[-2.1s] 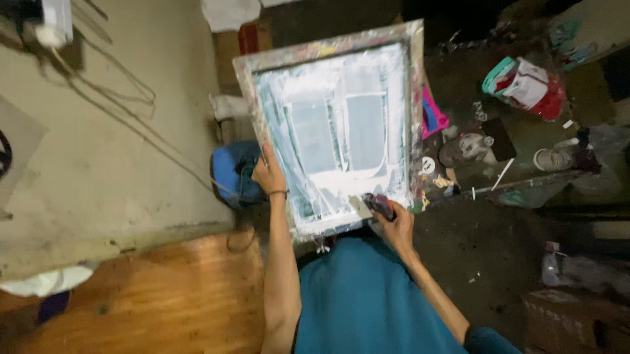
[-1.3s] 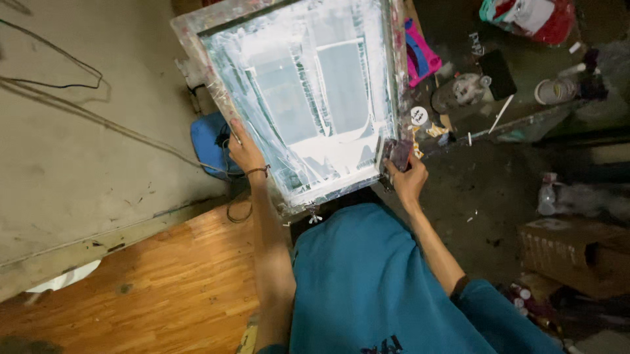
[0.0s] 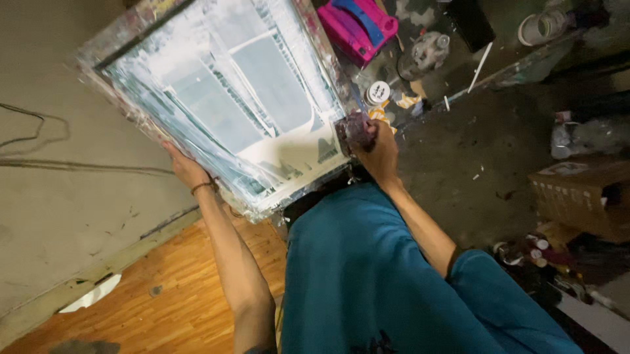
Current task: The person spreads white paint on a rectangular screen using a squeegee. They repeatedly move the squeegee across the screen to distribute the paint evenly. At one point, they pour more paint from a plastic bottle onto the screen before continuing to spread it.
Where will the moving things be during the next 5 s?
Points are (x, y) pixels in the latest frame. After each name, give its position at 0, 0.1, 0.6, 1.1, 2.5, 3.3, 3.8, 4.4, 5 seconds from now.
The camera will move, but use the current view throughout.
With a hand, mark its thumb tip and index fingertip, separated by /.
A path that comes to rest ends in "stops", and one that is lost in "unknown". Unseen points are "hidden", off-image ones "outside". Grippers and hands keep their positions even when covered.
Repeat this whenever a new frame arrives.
rectangular printing screen with paint-stained frame: (234, 90) (232, 91) (240, 109) (238, 111) (262, 113) (253, 116) (266, 109) (242, 110) (231, 125)
paint-smeared plastic bottle: (426, 54) (426, 54) (422, 63) (427, 68) (309, 197) (314, 194) (312, 196) (456, 116) (434, 77)
left hand: (162, 143)/(172, 140) (159, 143)/(167, 141) (164, 152)/(164, 152) (166, 154)/(170, 152) (183, 151)/(188, 140) (174, 153)/(198, 149) (188, 152)/(186, 139) (170, 147)/(177, 145) (167, 171)/(151, 169)
right hand: (351, 142)/(371, 123) (371, 123)/(389, 117) (392, 74)/(451, 54) (405, 77)/(450, 64) (307, 211)/(312, 171) (307, 196)/(311, 175) (315, 211)/(315, 175) (425, 133)/(472, 103) (414, 85)/(460, 71)

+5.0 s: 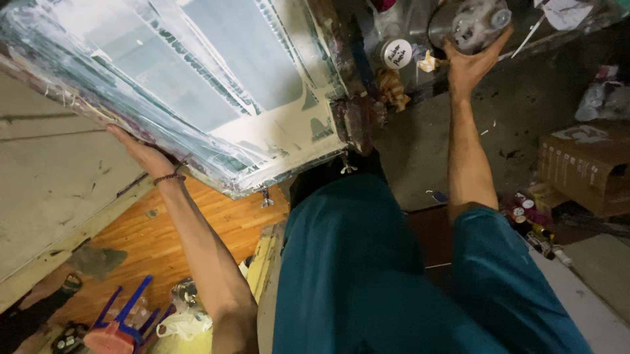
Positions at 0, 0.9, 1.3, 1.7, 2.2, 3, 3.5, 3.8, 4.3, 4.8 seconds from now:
rectangular printing screen with paint-stained frame: (202, 69) (223, 64) (257, 53) (242, 75) (234, 74) (234, 71) (235, 70) (237, 57) (235, 48) (255, 48)
small dark squeegee with red stripe: (357, 122) (357, 122) (335, 112) (295, 158) (281, 147) (288, 139) (298, 127) (296, 113) (211, 2) (251, 14)
paint-smeared plastic bottle: (474, 25) (462, 25) stops
left hand: (125, 133)/(105, 126) (115, 115)/(136, 109) (170, 100)/(143, 100) (136, 116)/(151, 96) (133, 118)/(156, 98) (131, 115)/(158, 96) (130, 114)/(152, 92) (134, 109)/(159, 94) (142, 106)/(168, 106) (164, 87)/(182, 87)
right hand: (445, 33)/(513, 23) (392, 101)/(402, 98) (331, 127)/(343, 118) (308, 158)/(293, 149) (297, 153)/(274, 142) (309, 150)/(283, 134) (317, 133)/(291, 124) (310, 116)/(291, 112) (229, 5)/outside (262, 9)/(251, 3)

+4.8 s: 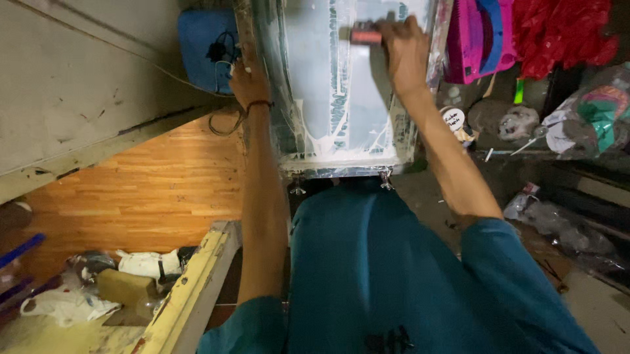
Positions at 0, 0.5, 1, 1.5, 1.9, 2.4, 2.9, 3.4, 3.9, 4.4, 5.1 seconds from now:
rectangular printing screen with paint-stained frame: (343, 59) (344, 61) (343, 70) (347, 71) (348, 65) (339, 59) (347, 50) (354, 59) (355, 62) (348, 60) (343, 61)
small dark squeegee with red stripe: (371, 34) (365, 133) (312, 125) (306, 103) (299, 55) (298, 10) (321, 92) outside (321, 11) outside outside
left hand: (248, 50)/(253, 57) (238, 51)/(248, 48) (235, 66)/(247, 66) (238, 67)/(245, 57) (239, 68)/(246, 63) (249, 49)/(260, 59) (243, 44)/(254, 50) (238, 68)/(245, 65) (236, 70)/(246, 67) (233, 71)/(246, 67) (230, 72)/(244, 65)
right hand: (385, 36)/(379, 27) (382, 150)/(363, 129) (321, 127)/(307, 118) (313, 104)/(306, 98) (325, 55)/(300, 56) (311, 13)/(309, 8) (329, 108)/(319, 92) outside (317, 51)/(327, 24) outside (443, 11)/outside

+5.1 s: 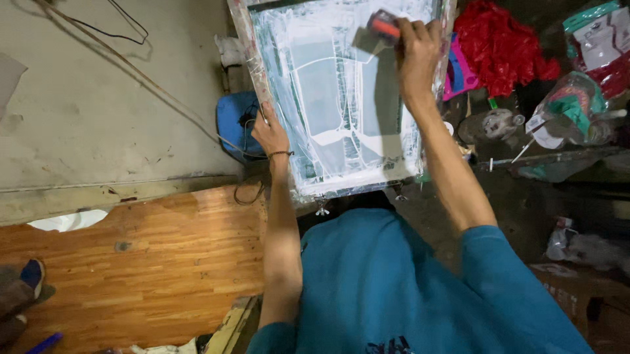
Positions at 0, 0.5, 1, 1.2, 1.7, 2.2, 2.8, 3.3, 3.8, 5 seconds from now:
rectangular printing screen with paint-stained frame: (345, 90) (344, 92) (350, 96) (351, 96) (353, 95) (352, 96) (353, 105) (349, 99) (346, 102) (346, 87)
small dark squeegee with red stripe: (389, 28) (385, 138) (418, 147) (391, 154) (358, 140) (343, 144) (346, 137) (375, 149) (383, 155) (374, 54)
right hand: (404, 37)/(398, 17) (395, 145)/(389, 135) (407, 158)/(426, 147) (380, 162)/(394, 156) (353, 151)/(365, 142) (356, 149)/(345, 136) (356, 139)/(345, 128) (379, 156)/(377, 146) (391, 164)/(388, 151) (391, 55)/(380, 44)

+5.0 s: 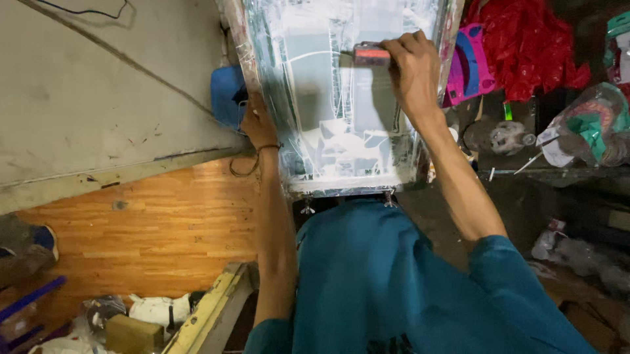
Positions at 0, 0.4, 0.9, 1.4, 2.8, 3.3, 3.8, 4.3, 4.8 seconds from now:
rectangular printing screen with paint-stained frame: (345, 81) (343, 94) (349, 87) (353, 88) (350, 89) (350, 83) (347, 84) (353, 82) (352, 81)
small dark squeegee with red stripe: (375, 55) (362, 60) (330, 145) (291, 49) (356, 155) (323, 139) (311, 40) (280, 57) (340, 62)
left hand: (255, 98)/(266, 105) (264, 96)/(266, 98) (261, 89)/(267, 84) (256, 106)/(266, 102) (254, 92)/(268, 100) (252, 91)/(264, 91) (254, 91)/(263, 92) (257, 95)/(272, 98) (259, 93)/(273, 97)
right hand: (394, 58)/(383, 44) (372, 59)/(370, 52) (344, 144)/(336, 141) (310, 50)/(296, 42) (360, 170)/(358, 152) (335, 146)/(328, 137) (307, 64)/(317, 53) (279, 38)/(278, 42) (346, 52)/(340, 47)

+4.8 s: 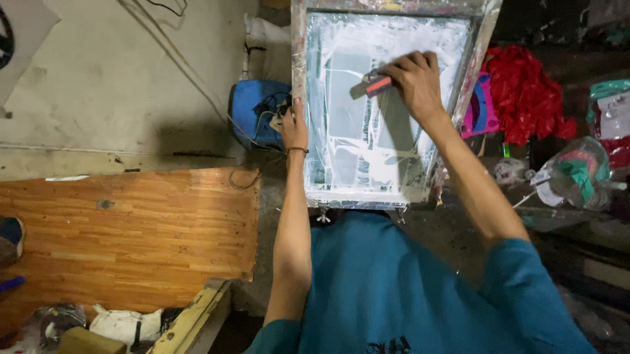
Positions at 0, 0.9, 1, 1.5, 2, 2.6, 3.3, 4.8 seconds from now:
rectangular printing screen with paint-stained frame: (382, 103) (381, 103) (383, 103) (382, 102) (384, 106) (368, 111) (366, 107) (371, 101)
small dark squeegee with red stripe: (380, 83) (352, 82) (350, 115) (349, 66) (340, 161) (389, 159) (402, 98) (410, 177)
left hand: (296, 102)/(303, 109) (296, 101)/(302, 106) (297, 101)/(303, 109) (294, 105)/(302, 105) (294, 102)/(301, 106) (294, 109)/(288, 98) (288, 101)/(290, 103) (290, 101)/(295, 103)
right hand: (387, 74)/(381, 70) (363, 85)/(355, 77) (362, 119)/(354, 112) (368, 75)/(355, 57) (348, 163)/(344, 155) (399, 166)/(394, 161) (414, 99)/(407, 90) (401, 179)/(407, 180)

